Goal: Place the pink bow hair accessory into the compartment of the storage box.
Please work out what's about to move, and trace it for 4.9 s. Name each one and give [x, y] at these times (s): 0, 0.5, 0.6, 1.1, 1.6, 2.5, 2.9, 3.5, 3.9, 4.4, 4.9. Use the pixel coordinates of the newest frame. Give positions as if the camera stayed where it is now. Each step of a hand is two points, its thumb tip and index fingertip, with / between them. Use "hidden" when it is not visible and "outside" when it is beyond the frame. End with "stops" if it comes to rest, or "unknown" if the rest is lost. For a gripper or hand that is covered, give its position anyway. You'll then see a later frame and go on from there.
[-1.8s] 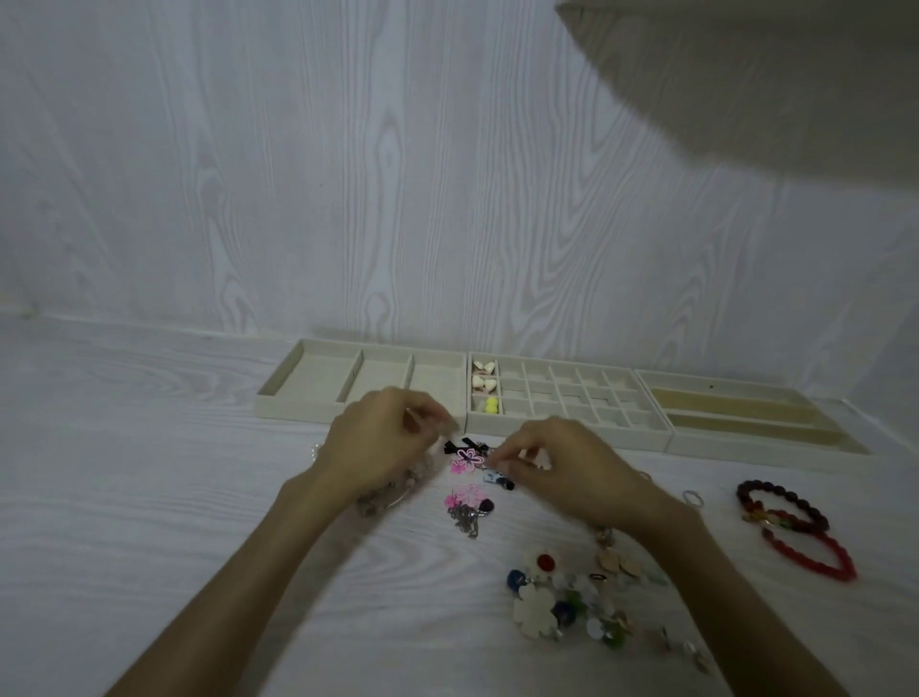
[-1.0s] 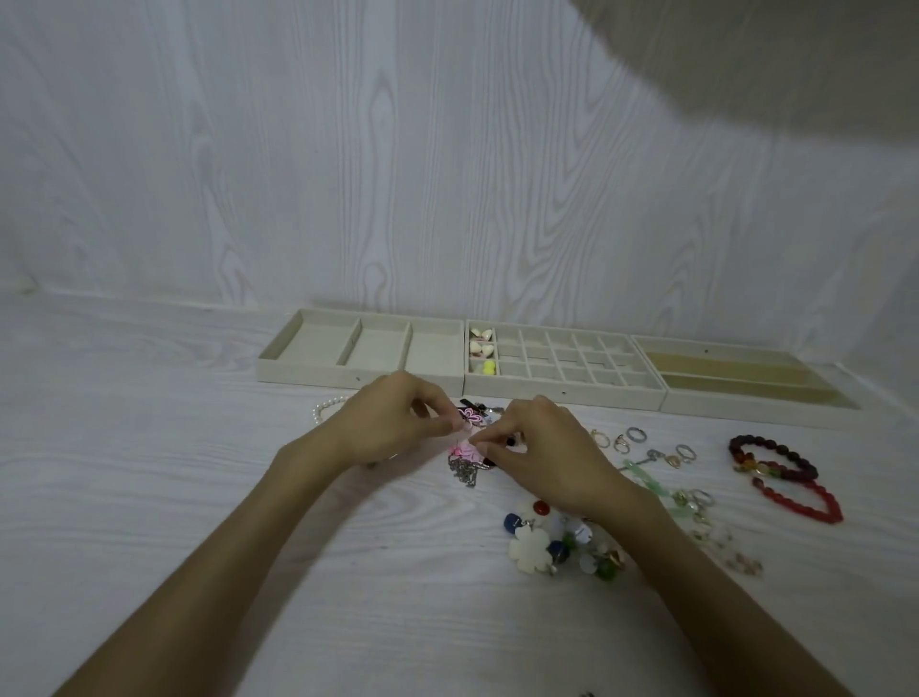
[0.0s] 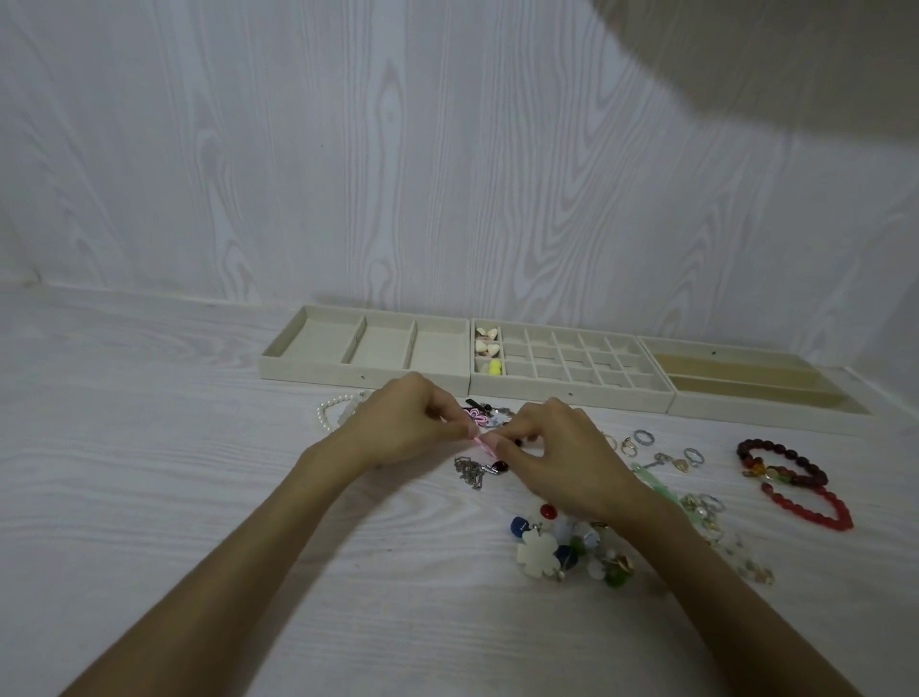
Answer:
pink bow accessory: [481, 441] [498, 416] [499, 418] [524, 404] [532, 322] [515, 340] stops
pink bow accessory: [478, 417] [478, 417] [478, 417] [478, 417] [478, 417] [478, 417] [478, 417] [478, 417] [478, 417] [461, 418] [459, 362]
left hand: [481, 427]/[480, 432] [495, 399]/[503, 408] [496, 399]/[503, 409] [500, 412]/[523, 398] [529, 319]/[528, 313] [510, 324]/[511, 322] [512, 325]/[506, 326] [511, 321]/[499, 334] [471, 327]/[477, 333] [438, 380]/[460, 375] [457, 352]/[464, 340]
right hand: [482, 430]/[480, 448] [497, 407]/[493, 422] [494, 404]/[493, 421] [521, 395]/[526, 383] [540, 313]/[544, 309] [523, 330]/[518, 334] [519, 321]/[522, 324] [542, 316]/[516, 327] [516, 368]/[499, 371] [455, 411]/[452, 411] [464, 346]/[453, 351]

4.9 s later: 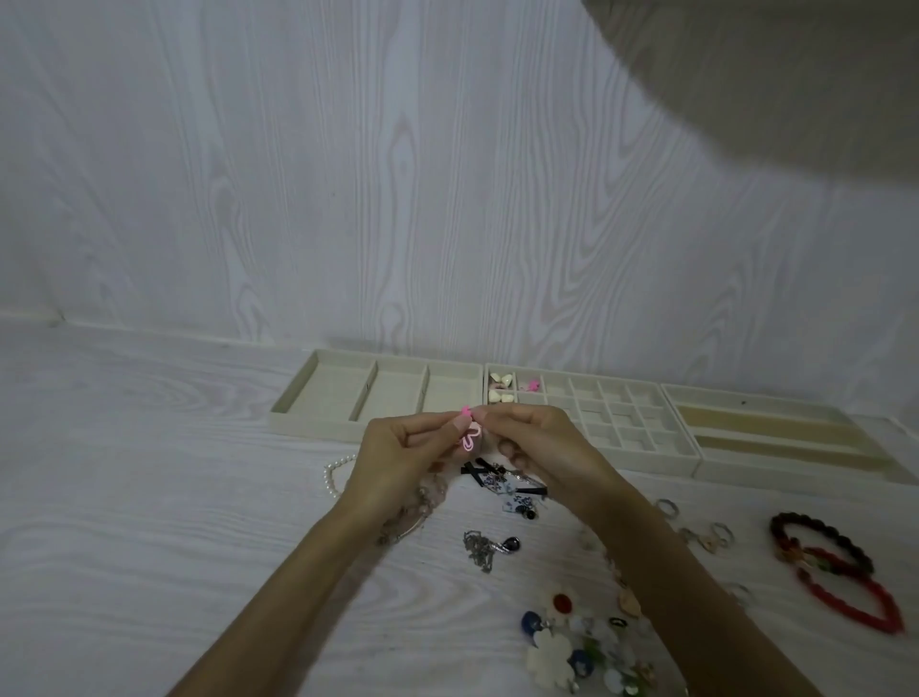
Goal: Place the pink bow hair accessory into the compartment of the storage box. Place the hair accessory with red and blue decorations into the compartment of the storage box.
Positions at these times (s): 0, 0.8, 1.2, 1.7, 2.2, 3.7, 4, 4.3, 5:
pink bow accessory: [470, 430] [534, 363] [529, 384] stops
white flower accessory with red center and blue bead: [559, 608] [559, 608] [559, 608] [559, 608] [559, 608] [559, 608] [559, 608] [559, 608] [519, 551]
white flower accessory with red center and blue bead: [553, 658] [553, 658] [553, 658] [553, 658] [553, 658] [553, 658] [553, 658] [553, 658] [516, 577]
left hand: [467, 425]/[475, 409] [529, 360]/[531, 356] [524, 371]/[530, 372] [515, 369]/[529, 368] [520, 365]/[528, 377] [483, 403]/[497, 398] [498, 471]/[506, 468] [568, 601]/[555, 587] [502, 574]/[500, 566]
right hand: [475, 414]/[464, 416] [539, 348]/[546, 355] [539, 371]/[535, 372] [532, 375]/[528, 376] [563, 360]/[539, 369] [584, 451]/[556, 460] [565, 507]/[543, 503] [586, 574]/[569, 558] [557, 536]/[540, 517]

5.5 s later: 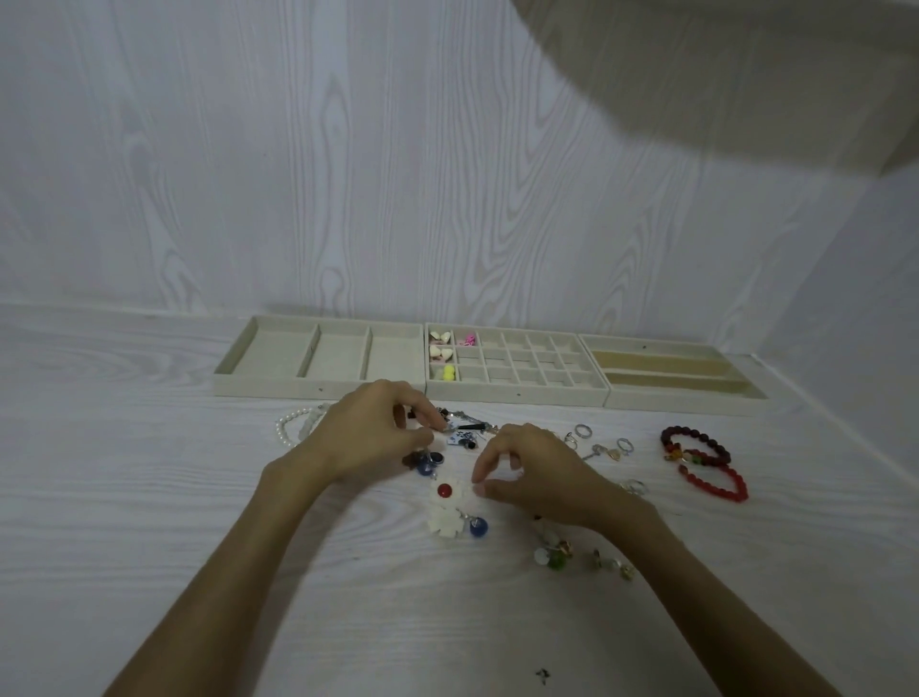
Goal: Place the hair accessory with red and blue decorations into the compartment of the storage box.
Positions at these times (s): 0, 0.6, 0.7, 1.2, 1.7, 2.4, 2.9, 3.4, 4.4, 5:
white flower accessory with red center and blue bead: [444, 489] [445, 480] [439, 451] [474, 397] [483, 361] [468, 354] stops
white flower accessory with red center and blue bead: [449, 523] [449, 523] [449, 523] [449, 523] [449, 523] [449, 523] [449, 523] [449, 523] [449, 523] [460, 432]
left hand: [433, 435]/[449, 430] [393, 421]/[422, 410] [416, 409]/[437, 405] [470, 371]/[479, 363] [487, 346]/[488, 337] [465, 342]/[471, 341] [463, 341]/[471, 350] [458, 336]/[472, 343] [438, 373]/[443, 385] [421, 409]/[451, 400]
right hand: [468, 484]/[468, 478] [421, 450]/[421, 449] [439, 421]/[430, 422] [489, 372]/[478, 366] [492, 324]/[485, 326] [486, 332]/[486, 329] [467, 346]/[472, 340] [471, 343]/[475, 343] [461, 409]/[460, 409] [457, 437]/[462, 424]

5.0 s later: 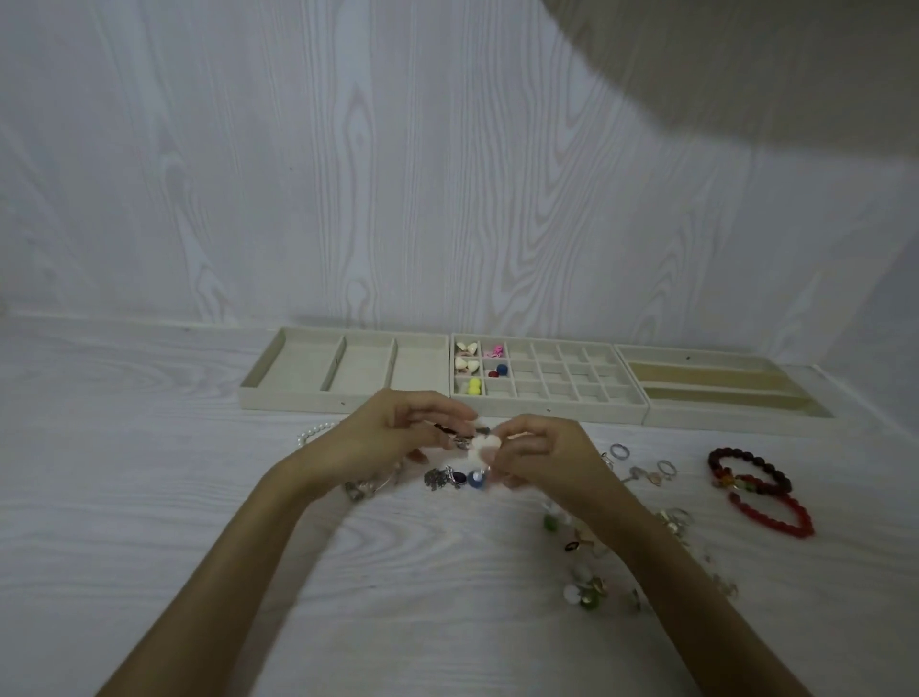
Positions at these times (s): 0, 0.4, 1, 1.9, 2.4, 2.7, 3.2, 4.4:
white flower accessory with red center and blue bead: [484, 453] [472, 439] [474, 426] [496, 351] [495, 369] stops
left hand: [442, 428]/[473, 419] [468, 395]/[484, 435] [474, 419]/[492, 394] [496, 341]/[500, 339] [495, 354]/[495, 352] [496, 358]/[492, 354] [469, 351]/[487, 351] [476, 351]/[512, 351]
right hand: [480, 459]/[485, 445] [475, 450]/[478, 437] [490, 443]/[467, 424] [507, 326]/[515, 334] [496, 346]/[505, 351] [496, 351]/[504, 353] [514, 342]/[506, 351] [529, 358]/[495, 348]

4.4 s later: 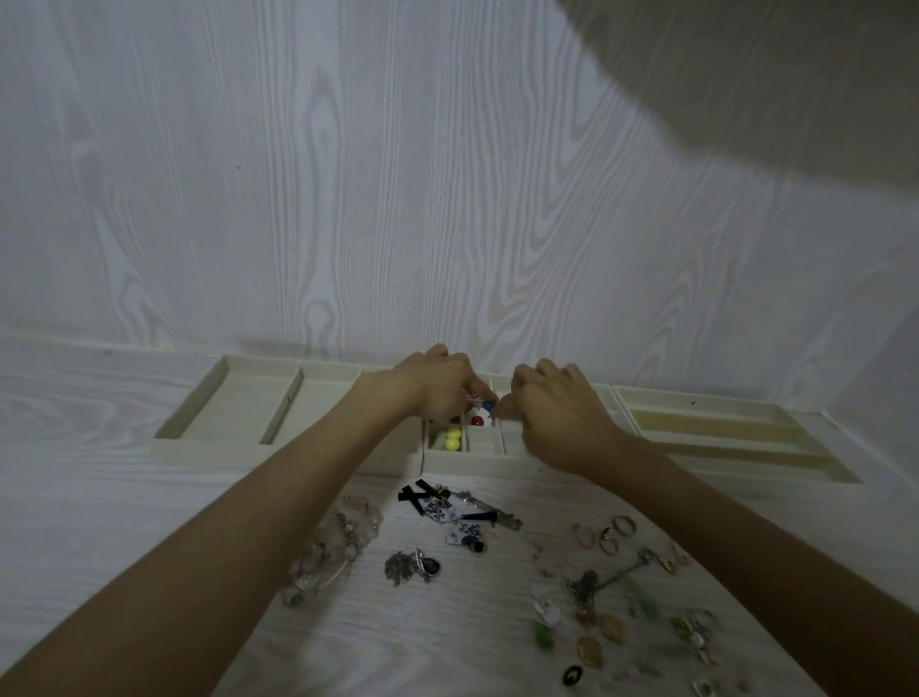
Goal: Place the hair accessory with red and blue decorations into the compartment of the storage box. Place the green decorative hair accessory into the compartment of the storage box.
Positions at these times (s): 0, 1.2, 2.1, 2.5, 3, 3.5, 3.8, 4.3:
green and white bead accessory: [546, 624] [546, 624] [546, 624] [546, 624] [546, 624] [543, 617] [526, 621] outside
left hand: [458, 392]/[500, 391] [448, 396]/[483, 388] [451, 393]/[489, 397] [446, 377]/[477, 368] [469, 522]/[500, 511] [544, 641]/[544, 638] [510, 615]/[536, 595] outside
right hand: [520, 404]/[480, 389] [535, 418]/[479, 390] [544, 404]/[494, 400] [546, 378]/[515, 377] [591, 581]/[560, 581] [610, 612]/[569, 588] [576, 618]/[553, 578] outside/[463, 696]

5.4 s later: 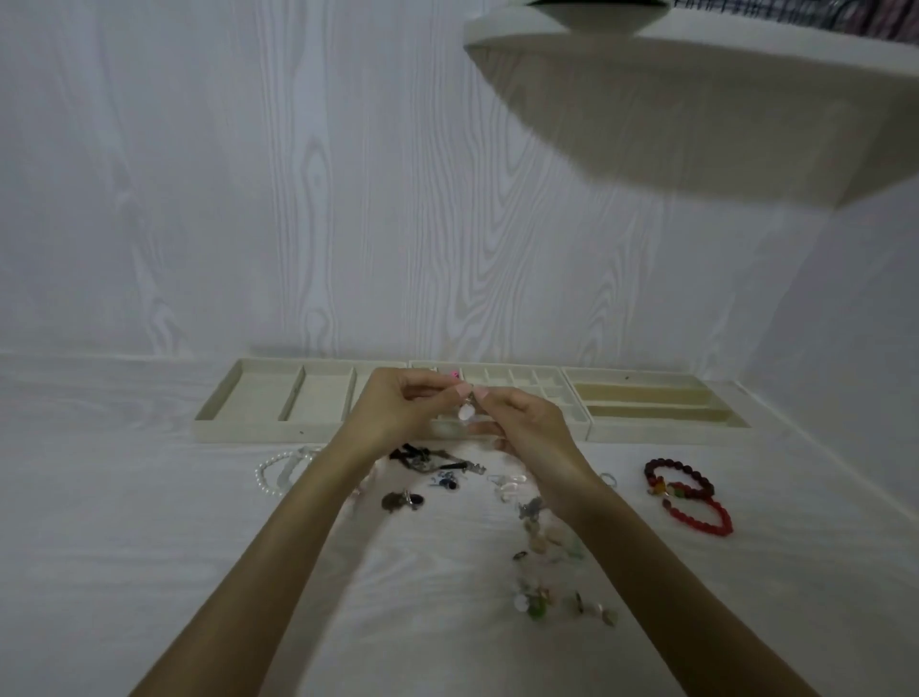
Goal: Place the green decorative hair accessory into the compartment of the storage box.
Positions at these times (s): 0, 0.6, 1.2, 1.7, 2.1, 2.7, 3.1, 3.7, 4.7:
green and white bead accessory: [468, 405] [456, 385] [456, 400] [457, 413] [461, 411] [461, 417] [461, 417] [457, 413] [453, 415]
left hand: [466, 389]/[467, 384] [451, 385]/[456, 372] [461, 410]/[453, 404] [449, 399]/[450, 401] [450, 395]/[461, 401] [441, 393]/[457, 406] [440, 386]/[464, 401] [432, 391]/[454, 406] [429, 393]/[459, 397]
right hand: [477, 385]/[464, 390] [459, 366]/[458, 374] [459, 383]/[458, 390] [455, 400]/[462, 409] [456, 397]/[460, 398] [475, 393]/[452, 401] [487, 387]/[459, 399] [453, 407]/[444, 398] [453, 403]/[450, 399]

